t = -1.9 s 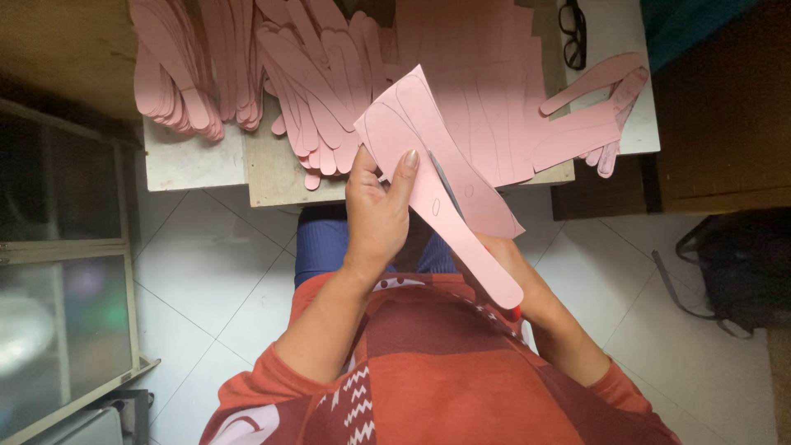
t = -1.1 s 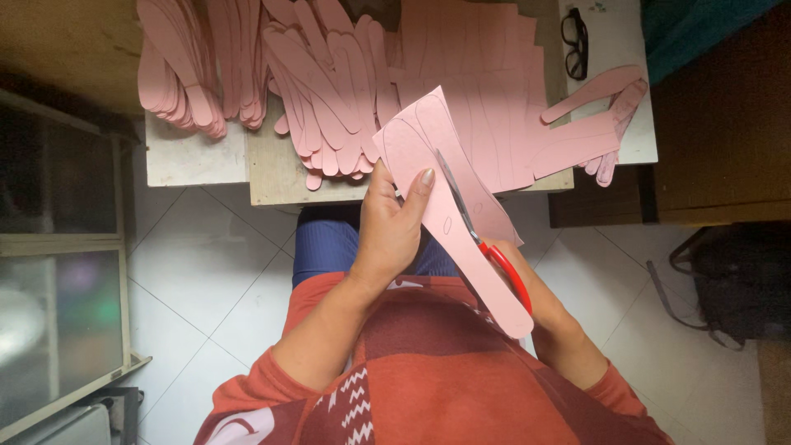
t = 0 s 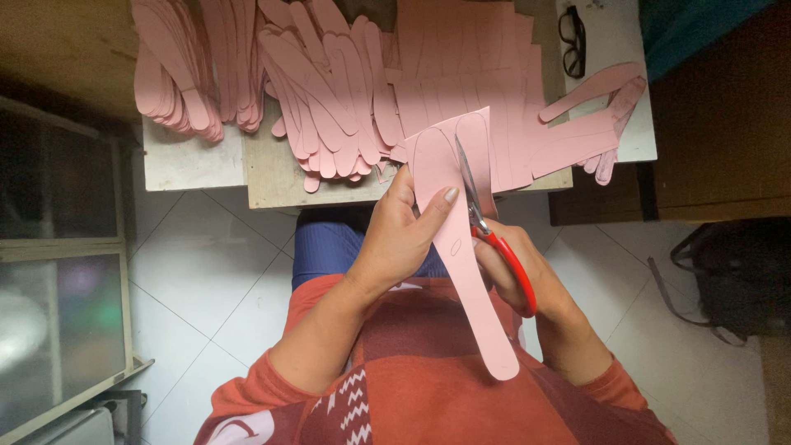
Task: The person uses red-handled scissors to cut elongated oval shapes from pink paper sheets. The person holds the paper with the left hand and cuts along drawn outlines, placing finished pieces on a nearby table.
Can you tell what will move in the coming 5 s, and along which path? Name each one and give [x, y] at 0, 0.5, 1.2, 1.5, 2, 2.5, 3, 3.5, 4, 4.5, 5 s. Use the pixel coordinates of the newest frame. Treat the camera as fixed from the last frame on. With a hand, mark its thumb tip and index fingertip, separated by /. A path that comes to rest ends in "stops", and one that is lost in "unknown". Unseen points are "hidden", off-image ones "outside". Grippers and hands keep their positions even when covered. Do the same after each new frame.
red-handled scissors: [480, 226] [475, 224] [478, 216] [475, 214] [475, 196] [470, 172] [471, 105] [466, 206] [466, 219] [473, 232] [485, 210]
pink elongated oval paper piece: [455, 247] [444, 242] [448, 258] [443, 258] [437, 249] [422, 225] [398, 164] [390, 249] [390, 264] [370, 269] [367, 185]
pink paper strip with drawn outline: [481, 171] [471, 165] [492, 161] [488, 159] [494, 148] [490, 121] [456, 112] [419, 103] stops
left hand: [451, 191]/[447, 173] [430, 160]/[430, 156] [450, 169]/[449, 168] [445, 169]/[446, 166] [450, 163]/[433, 173] [444, 141]/[445, 134] [429, 78]/[438, 72] [432, 171]/[441, 162] [434, 185]/[442, 181] [432, 199]/[440, 193] [420, 190]/[426, 143]
right hand: [474, 242]/[464, 246] [471, 240]/[475, 258] [471, 236]/[454, 237] [469, 232]/[469, 249] [465, 216]/[463, 227] [463, 193]/[463, 212] [467, 118]/[451, 142] [465, 229]/[437, 213] [466, 242]/[450, 237] [471, 256]/[468, 263] [493, 219]/[461, 246]

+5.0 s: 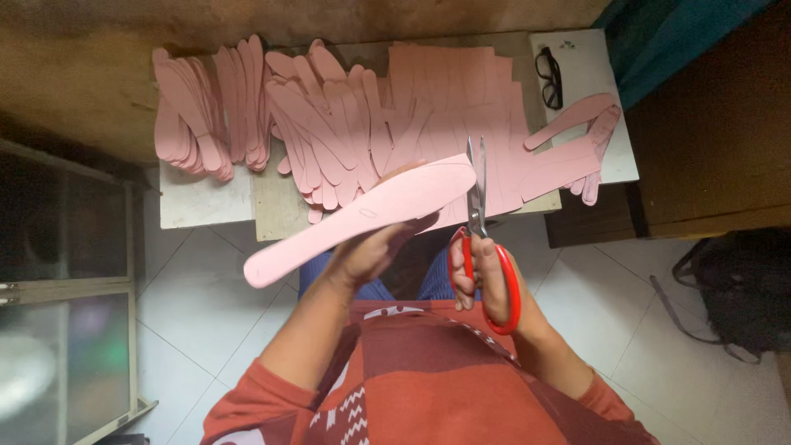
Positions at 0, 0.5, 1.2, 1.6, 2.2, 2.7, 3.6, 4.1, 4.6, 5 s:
red-handled scissors: [478, 232] [464, 241] [465, 258] [465, 274] [455, 261] [462, 259] [466, 260] [467, 261] [465, 259] [469, 253]
pink elongated oval paper piece: [367, 214] [347, 224] [328, 200] [327, 188] [350, 140] [359, 145] [385, 154] [384, 154] [381, 158] [400, 158]
left hand: [416, 216]/[420, 173] [429, 208]/[430, 184] [420, 210]/[424, 202] [412, 223]/[422, 217] [426, 207]/[421, 192] [432, 216]/[428, 199] [434, 220]/[430, 201] [434, 218]/[431, 200] [431, 218]/[428, 203] [425, 215]/[425, 195]
right hand: [486, 240]/[458, 268] [463, 262]/[434, 238] [471, 279]/[463, 288] [462, 288]/[473, 303] [446, 274]/[443, 281] [454, 270]/[451, 277] [453, 269]/[447, 260] [458, 268]/[463, 288] [456, 267]/[467, 293] [459, 259]/[465, 287]

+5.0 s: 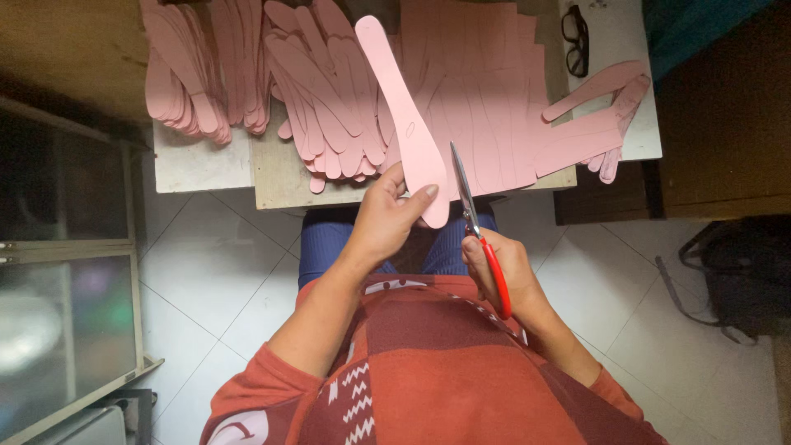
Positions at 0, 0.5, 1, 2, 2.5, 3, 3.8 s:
red-handled scissors: [476, 230] [472, 231] [461, 236] [465, 249] [468, 251] [465, 256] [469, 248]
pink elongated oval paper piece: [408, 125] [351, 81] hidden hidden hidden hidden hidden
pink paper strip with drawn outline: [428, 90] [428, 90] [437, 92] [414, 155] [413, 159] [408, 171] [417, 177]
left hand: [433, 188]/[433, 167] [387, 125]/[357, 79] [418, 128]/[414, 99] [421, 196]/[413, 155] [421, 198]/[416, 159] [419, 195]/[408, 150] [432, 210]/[421, 167]
right hand: [466, 236]/[469, 265] [461, 236]/[469, 264] [453, 248]/[454, 259] [452, 259]/[440, 253] [456, 257]/[462, 278] [460, 268]/[459, 282] [457, 267]/[452, 256]

